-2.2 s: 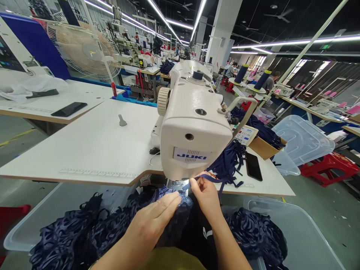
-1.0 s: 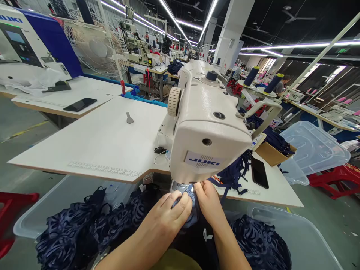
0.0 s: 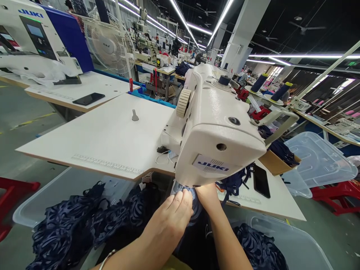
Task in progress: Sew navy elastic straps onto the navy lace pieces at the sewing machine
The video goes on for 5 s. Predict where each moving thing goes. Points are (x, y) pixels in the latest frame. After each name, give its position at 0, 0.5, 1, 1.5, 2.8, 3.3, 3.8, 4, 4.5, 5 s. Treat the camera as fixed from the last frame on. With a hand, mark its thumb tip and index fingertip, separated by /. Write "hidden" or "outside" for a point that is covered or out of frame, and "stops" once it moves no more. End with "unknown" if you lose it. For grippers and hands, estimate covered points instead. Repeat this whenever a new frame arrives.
navy lace garment piece: (193, 211) (192, 209) (191, 213) (193, 211) (177, 209) (168, 212) (157, 216) (179, 238) (177, 249) (184, 246)
navy elastic strap: hidden hidden hidden hidden hidden (216, 186) (223, 209) (191, 215) (187, 219) (192, 223)
left hand: (190, 207)/(194, 194) (190, 207)/(191, 193) (189, 209)/(190, 194) (190, 208)/(192, 195) (163, 208)/(159, 207) unknown
right hand: (192, 177)/(184, 171) (191, 172)/(185, 168) (190, 176)/(185, 172) (194, 176)/(185, 174) (193, 171)/(186, 172) (255, 180)/(248, 181) (237, 204)/(230, 204) (192, 221)/(192, 210) (192, 220)/(187, 222) (193, 216)/(190, 220)

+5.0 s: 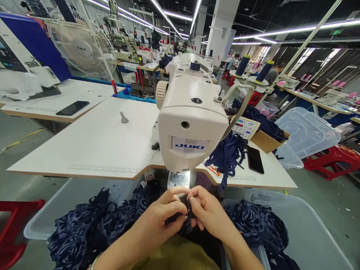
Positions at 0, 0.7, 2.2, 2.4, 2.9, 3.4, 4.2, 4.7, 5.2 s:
navy lace garment piece: (183, 224) (182, 217) (178, 211) (179, 205) (187, 196) (184, 189) (185, 188) (188, 189) (185, 207)
navy elastic strap: (188, 204) (191, 195) (191, 183) (188, 179) (186, 178) hidden hidden hidden hidden
left hand: (181, 213)/(185, 220) (181, 198)/(176, 202) (180, 201)/(177, 200) (169, 199)/(172, 189) (171, 199)/(186, 193) (180, 192)/(186, 183) (180, 190)/(185, 181) (180, 191)/(183, 180) (181, 192)/(186, 180)
right hand: (189, 198)/(187, 203) (206, 197)/(202, 194) (187, 193)/(185, 196) (185, 186)/(183, 186) (190, 175)/(190, 178) unknown

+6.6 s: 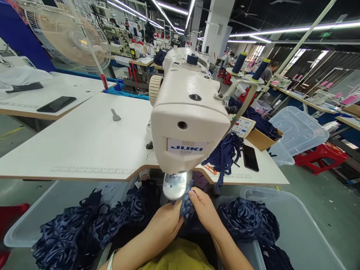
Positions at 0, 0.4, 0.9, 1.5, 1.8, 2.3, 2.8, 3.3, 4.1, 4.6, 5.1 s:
navy lace garment piece: (187, 206) (185, 210) (171, 209) (180, 201) (181, 200) stops
left hand: (177, 214)/(184, 207) (186, 225)/(185, 198) (160, 193)/(170, 183) (168, 193)/(180, 183) (168, 190)/(179, 180) (168, 190)/(179, 180) (165, 191)/(176, 181) (175, 192)/(181, 181) (171, 200)/(181, 185) (170, 199)/(181, 184) (169, 199)/(178, 183)
right hand: (189, 193)/(186, 203) (188, 198)/(183, 205) (180, 190)/(174, 182) (185, 175)/(187, 174) (186, 173)/(186, 174) (186, 174)/(185, 173) (184, 173)/(185, 177) (186, 173)/(188, 175) (186, 174)/(185, 173) stops

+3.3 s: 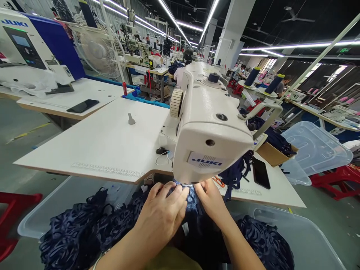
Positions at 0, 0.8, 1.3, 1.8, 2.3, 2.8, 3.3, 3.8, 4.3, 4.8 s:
navy lace garment piece: (191, 210) (188, 211) (189, 210) (190, 209) (195, 212) (176, 205) (195, 232) (187, 221) (187, 214) (181, 212)
navy elastic strap: hidden hidden hidden hidden hidden hidden hidden hidden (232, 154) (249, 181)
left hand: (185, 202)/(191, 191) (180, 210)/(190, 195) (180, 208)/(191, 193) (179, 208)/(188, 193) (178, 210)/(188, 196) (216, 250)/(218, 216) (191, 209)/(192, 201) (183, 204)/(190, 193) (193, 210)/(195, 198) (179, 207)/(191, 198)
right hand: (196, 182)/(198, 185) (196, 184)/(195, 182) (196, 182)/(195, 181) (196, 182)/(194, 181) (206, 196)/(205, 198) (211, 238)/(206, 238) (228, 169)/(224, 170) (219, 161)/(217, 166) (247, 144)/(246, 147) (251, 187)/(242, 180)

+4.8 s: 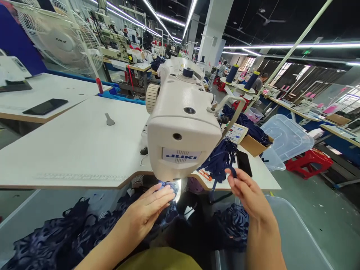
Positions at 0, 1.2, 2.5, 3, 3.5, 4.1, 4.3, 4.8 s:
navy lace garment piece: (166, 211) (163, 212) (165, 214) (164, 216) (166, 215) (166, 216) (164, 217) (160, 215)
navy elastic strap: (231, 173) (187, 190) (189, 181) (183, 184) (184, 183) (182, 186) (182, 185) (183, 182)
left hand: (164, 207)/(175, 196) (159, 205)/(175, 202) (158, 205)/(172, 201) (163, 205)/(175, 202) (165, 205)/(176, 202) (163, 204)/(177, 203) (165, 204)/(177, 202) (156, 205)/(171, 199)
right hand: (232, 177)/(225, 172) (193, 183)/(188, 200) (178, 188)/(182, 179) (192, 176)/(186, 178) (193, 175)/(187, 176) (190, 175)/(187, 179) (185, 181)/(180, 181) (177, 187)/(177, 180)

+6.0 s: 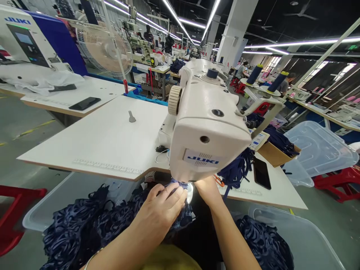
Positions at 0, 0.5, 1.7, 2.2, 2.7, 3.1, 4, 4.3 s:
navy lace garment piece: (183, 214) (184, 213) (185, 213) (187, 212) (188, 211) (186, 219) (184, 240) (178, 219)
left hand: (182, 202)/(189, 195) (184, 200)/(190, 193) (186, 204)/(189, 192) (188, 203)/(191, 191) (188, 202)/(191, 189) (185, 202)/(189, 190) (185, 227)/(177, 246) (170, 202)/(180, 191)
right hand: (192, 176)/(188, 173) (189, 171)/(183, 161) (187, 169)/(183, 159) (191, 173)/(183, 161) (190, 174)/(185, 165) (193, 202)/(193, 211) (194, 214)/(187, 212) (189, 193)/(184, 190)

